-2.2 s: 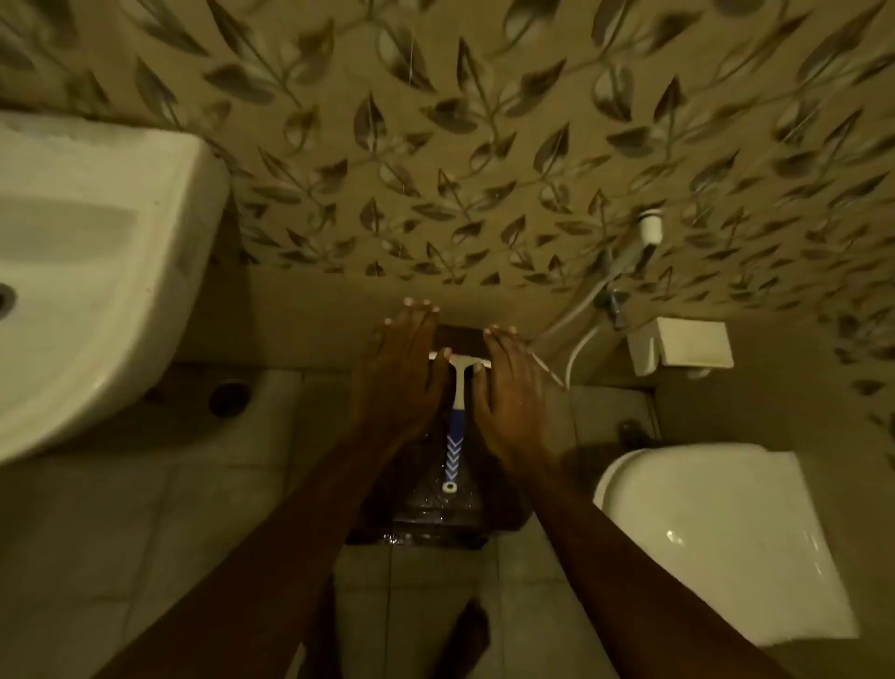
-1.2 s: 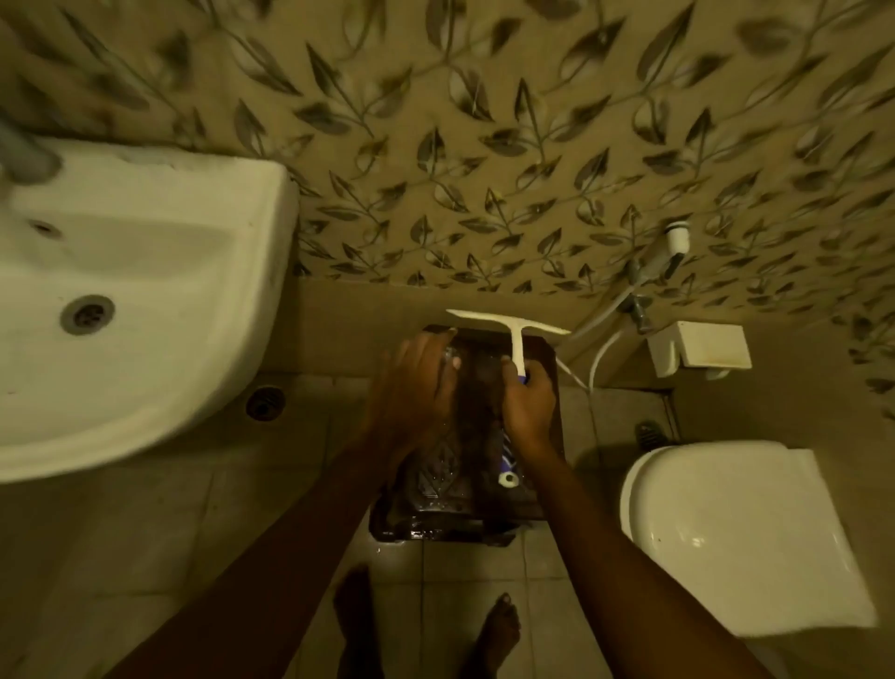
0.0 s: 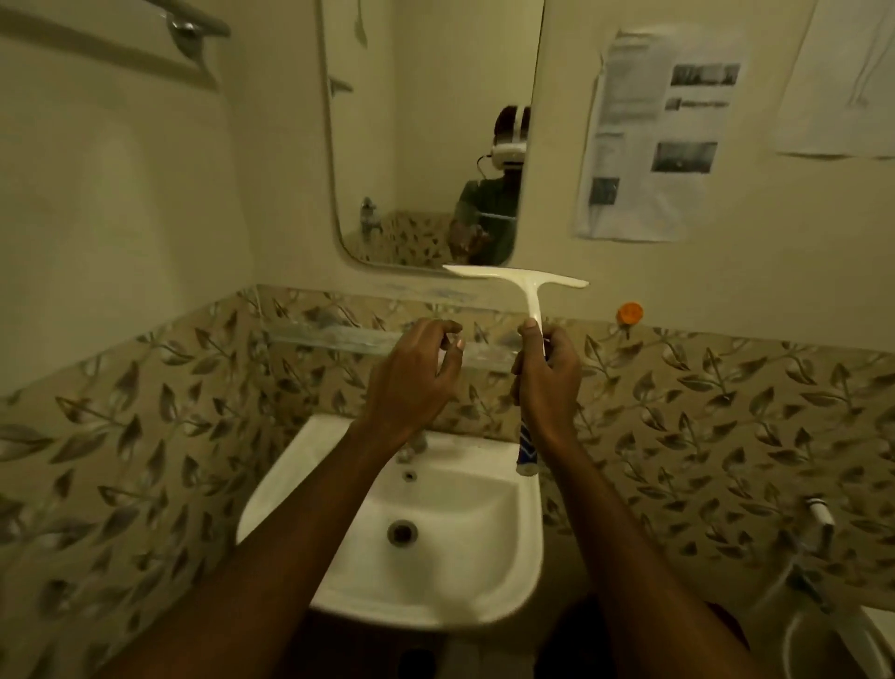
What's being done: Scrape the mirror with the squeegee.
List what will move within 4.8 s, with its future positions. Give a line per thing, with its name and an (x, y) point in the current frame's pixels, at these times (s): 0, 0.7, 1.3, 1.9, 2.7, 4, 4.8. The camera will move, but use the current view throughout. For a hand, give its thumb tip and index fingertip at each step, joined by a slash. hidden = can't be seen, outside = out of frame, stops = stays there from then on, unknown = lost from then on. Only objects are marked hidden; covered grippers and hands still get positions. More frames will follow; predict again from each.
white squeegee with blue patterned handle: (536, 325) (459, 132) (444, 17) outside outside outside outside
left hand: (459, 339)/(458, 328) (343, 105)/(348, 111) (325, 58)/(314, 56) (314, 33)/(330, 62) (319, 31)/(333, 62) (320, 32)/(333, 64) (314, 44)/(330, 71)
right hand: (533, 321)/(519, 341) (471, 144)/(467, 152) (469, 21)/(469, 35) outside outside outside outside

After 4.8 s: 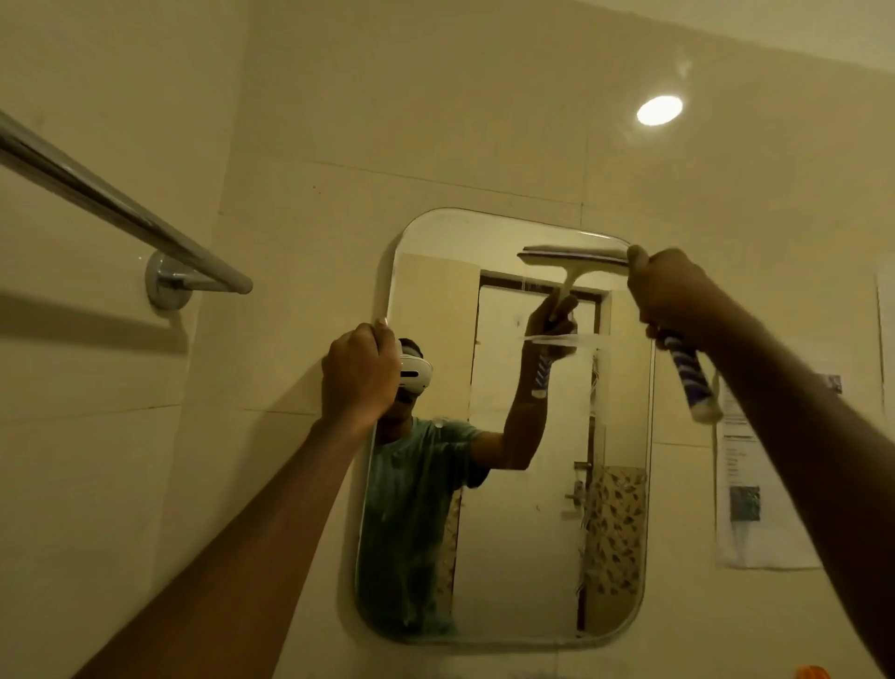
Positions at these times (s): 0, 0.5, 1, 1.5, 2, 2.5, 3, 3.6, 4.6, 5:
white squeegee with blue patterned handle: (645, 277) (667, 276) (645, 393) (631, 407) (620, 379) (662, 384) (643, 456) (613, 571) (613, 284) (608, 267)
left hand: (377, 315)/(382, 344) (374, 328)/(378, 349) (376, 331)/(380, 350) (374, 337)/(378, 355) (372, 358)/(374, 373) (367, 375)/(369, 392) (367, 377)/(369, 391) (364, 395)/(365, 407) (343, 338)/(365, 368) (379, 296)/(391, 326)
right hand: (628, 253)/(631, 283) (652, 242)/(651, 287) (631, 372)/(627, 419) (623, 392)/(612, 440) (610, 362)/(602, 410) (655, 363)/(644, 410) (631, 443)/(621, 494) (607, 562)/(595, 618) (608, 251)/(595, 294) (603, 239)/(592, 268)

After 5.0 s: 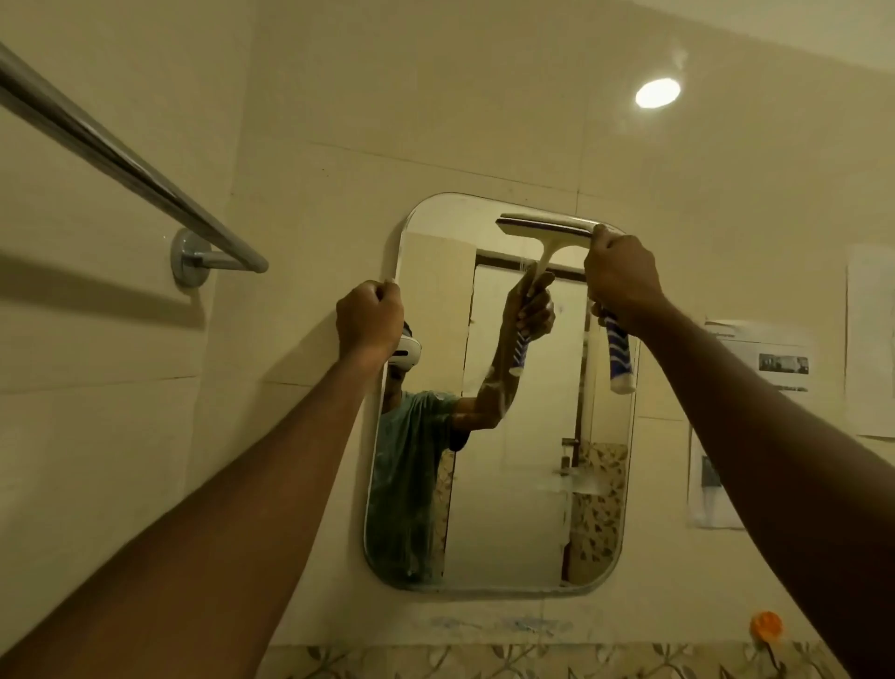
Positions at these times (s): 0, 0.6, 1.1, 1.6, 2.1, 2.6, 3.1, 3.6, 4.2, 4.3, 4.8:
white squeegee with blue patterned handle: (600, 253) (573, 241) (534, 264) (485, 380) (485, 400) (552, 290) (510, 377) (459, 497) (445, 565) (470, 508) (524, 565)
left hand: (387, 277)/(397, 306) (373, 272)/(388, 307) (357, 267)/(388, 298) (344, 263)/(396, 303) (355, 270)/(394, 306) (369, 288)/(387, 322) (364, 322)/(382, 356) (362, 340)/(384, 369) (359, 385)/(379, 415) (358, 400)/(376, 428) (358, 404)/(376, 436)
right hand: (597, 227)/(585, 255) (567, 221)/(557, 243) (528, 243)/(519, 278) (477, 367)/(472, 413) (476, 391)/(466, 433) (548, 268)/(536, 303) (511, 359)/(494, 402) (456, 494)/(436, 534) (436, 566)/(422, 606) (465, 510)/(447, 553) (520, 569)/(505, 614)

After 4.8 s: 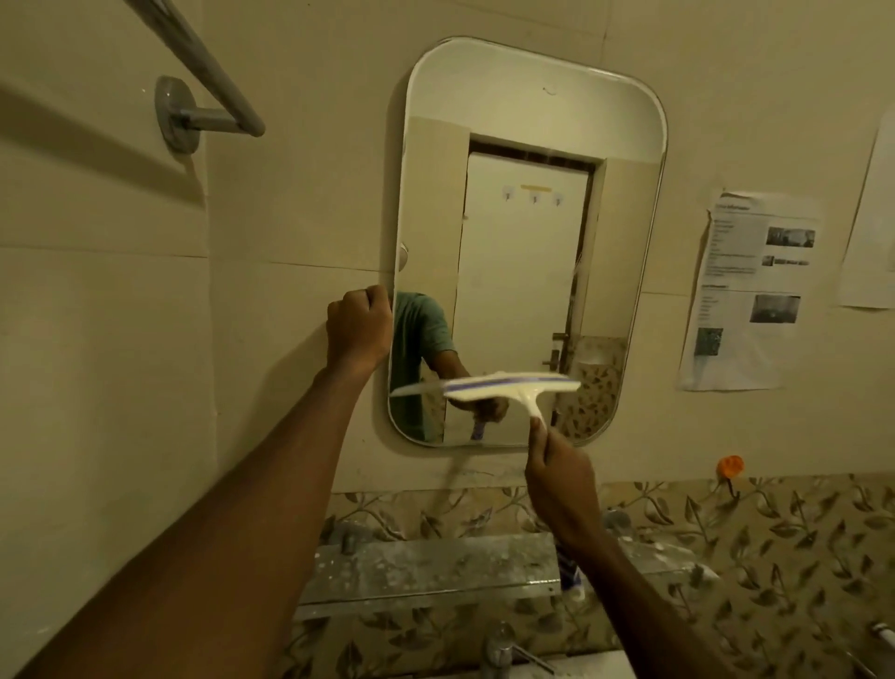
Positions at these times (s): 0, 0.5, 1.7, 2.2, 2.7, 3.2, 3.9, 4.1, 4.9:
white squeegee with blue patterned handle: (537, 419) (581, 436) (542, 439) (511, 412) (483, 408) (479, 454) (523, 389) (521, 444) (590, 466)
right hand: (533, 422)/(520, 457) (581, 436)/(567, 472) (542, 443)/(526, 481) (510, 417)/(494, 454) (478, 416)/(463, 445) (473, 459)/(471, 486) (518, 395)/(511, 421) (514, 451)/(504, 479) (590, 470)/(584, 509)

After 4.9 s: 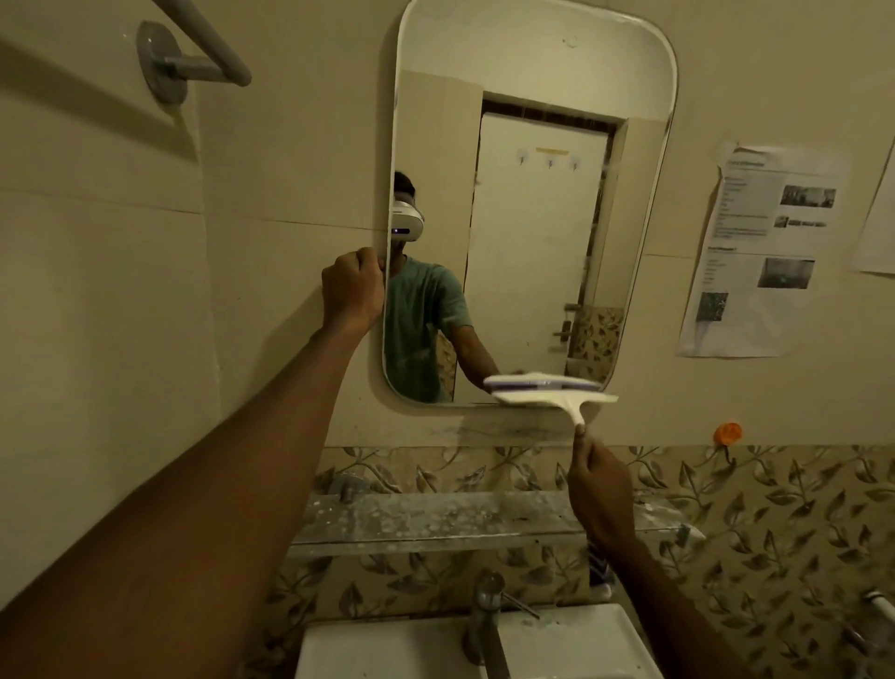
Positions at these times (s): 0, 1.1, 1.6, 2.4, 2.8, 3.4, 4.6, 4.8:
white squeegee with blue patterned handle: (579, 426) (527, 369) (537, 248) (566, 73) (479, 37) (518, 49) (672, 106) (693, 38)
left hand: (365, 248)/(391, 275) (380, 118)/(394, 152) (379, 117)/(396, 152) (364, 60)/(391, 93) (362, 6)/(411, 57) (373, 39)/(393, 72) (372, 48)/(393, 86) (374, 50)/(398, 90)
right hand: (579, 429)/(570, 467) (524, 370)/(504, 402) (534, 248)/(511, 283) (575, 39)/(568, 99) (486, 8)/(512, 55) (534, 21)/(553, 63) (692, 99)/(687, 130) outside/(679, 86)

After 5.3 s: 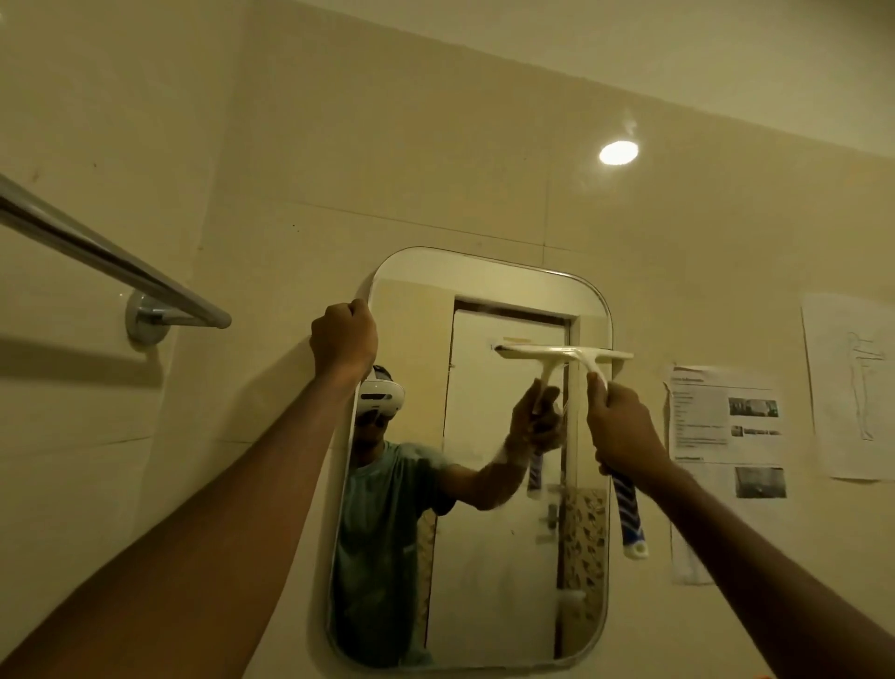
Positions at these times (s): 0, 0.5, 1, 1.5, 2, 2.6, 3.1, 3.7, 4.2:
white squeegee with blue patterned handle: (597, 378) (603, 364) (593, 316) (614, 314) (614, 327) (573, 296) (540, 329) (514, 291) (485, 317)
right hand: (587, 375)/(580, 409) (593, 347)/(584, 383) (580, 294)/(578, 323) (599, 290)/(601, 326) (600, 302)/(602, 344) (559, 270)/(563, 306) (527, 307)/(525, 345) (501, 272)/(504, 299) (473, 296)/(476, 332)

